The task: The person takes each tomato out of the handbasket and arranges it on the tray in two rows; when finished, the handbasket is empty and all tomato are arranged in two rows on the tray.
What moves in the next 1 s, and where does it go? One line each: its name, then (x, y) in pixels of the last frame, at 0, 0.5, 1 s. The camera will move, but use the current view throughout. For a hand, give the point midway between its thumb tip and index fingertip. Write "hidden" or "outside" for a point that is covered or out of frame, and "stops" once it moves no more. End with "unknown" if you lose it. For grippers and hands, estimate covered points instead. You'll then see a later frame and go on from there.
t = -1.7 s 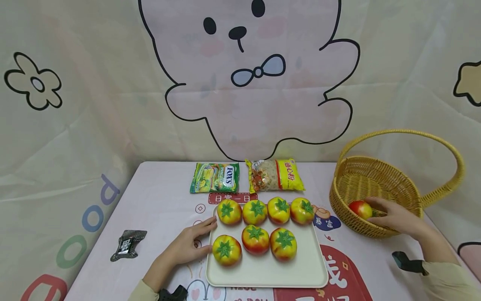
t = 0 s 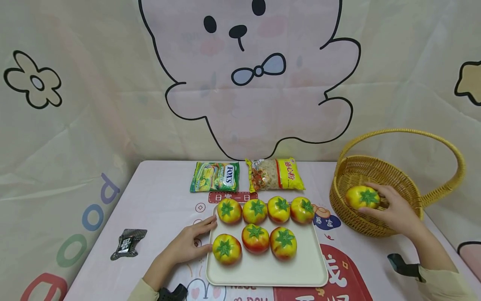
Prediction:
yellow-red tomato: (362, 197) (351, 208) hidden
right hand: (368, 197) (355, 208) unknown

